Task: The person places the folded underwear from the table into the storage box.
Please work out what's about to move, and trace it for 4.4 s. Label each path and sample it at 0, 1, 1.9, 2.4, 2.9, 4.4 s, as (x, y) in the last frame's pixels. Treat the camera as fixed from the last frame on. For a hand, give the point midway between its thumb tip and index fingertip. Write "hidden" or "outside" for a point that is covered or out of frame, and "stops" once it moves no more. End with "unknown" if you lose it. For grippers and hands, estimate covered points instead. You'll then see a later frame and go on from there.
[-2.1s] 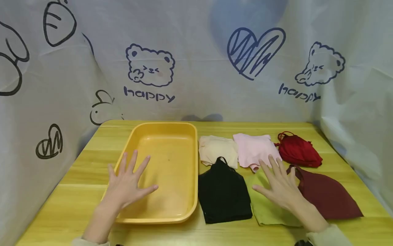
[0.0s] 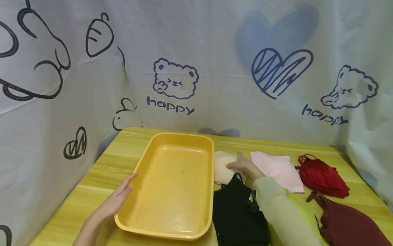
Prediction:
beige folded underwear: (225, 166) (227, 136) (185, 158) (182, 161) stops
right hand: (230, 156) (232, 126) (188, 147) (188, 153) (190, 146) (235, 142)

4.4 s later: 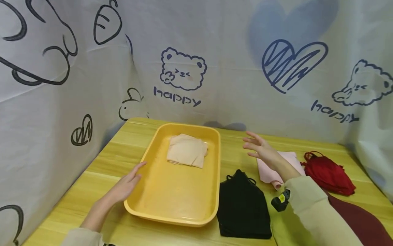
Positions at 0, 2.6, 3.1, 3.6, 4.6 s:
right hand: (241, 137) (282, 161) (282, 163) (283, 164) (284, 151)

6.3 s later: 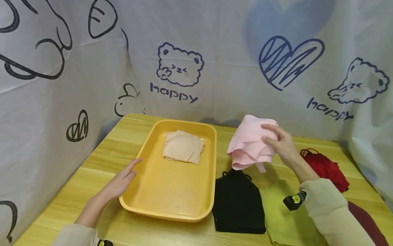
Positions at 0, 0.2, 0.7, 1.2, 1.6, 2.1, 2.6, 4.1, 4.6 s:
pink folded underwear: (252, 142) (249, 139) (229, 135) (207, 135) (194, 139) (190, 140) (186, 143) stops
right hand: (255, 131) (252, 128) (237, 125) (214, 124) (200, 127) (195, 128) (192, 135) (195, 134) (204, 133)

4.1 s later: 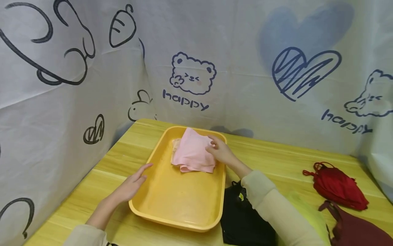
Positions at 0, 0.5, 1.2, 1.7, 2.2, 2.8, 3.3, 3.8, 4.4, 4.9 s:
right hand: (206, 140) (215, 140) (235, 142) (247, 144) (260, 143) (275, 147) (285, 150) (293, 152) (303, 154) (317, 156)

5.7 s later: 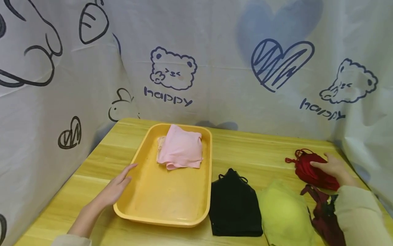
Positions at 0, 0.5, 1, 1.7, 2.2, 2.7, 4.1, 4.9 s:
bright red folded bra: (316, 170) (313, 169) (308, 163) (301, 154) (283, 150) (271, 147) (235, 130) (204, 126)

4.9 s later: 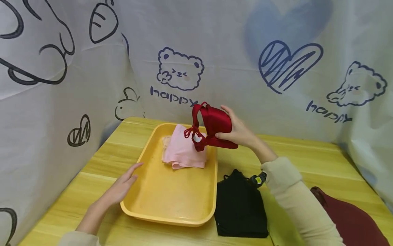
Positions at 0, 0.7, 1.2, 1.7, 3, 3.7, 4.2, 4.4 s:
bright red folded bra: (216, 126) (197, 130) (190, 135) (183, 138) (188, 142) (191, 143) stops
right hand: (215, 120) (198, 124) (191, 128) (184, 133) (191, 137) (199, 144) (205, 151) (208, 152)

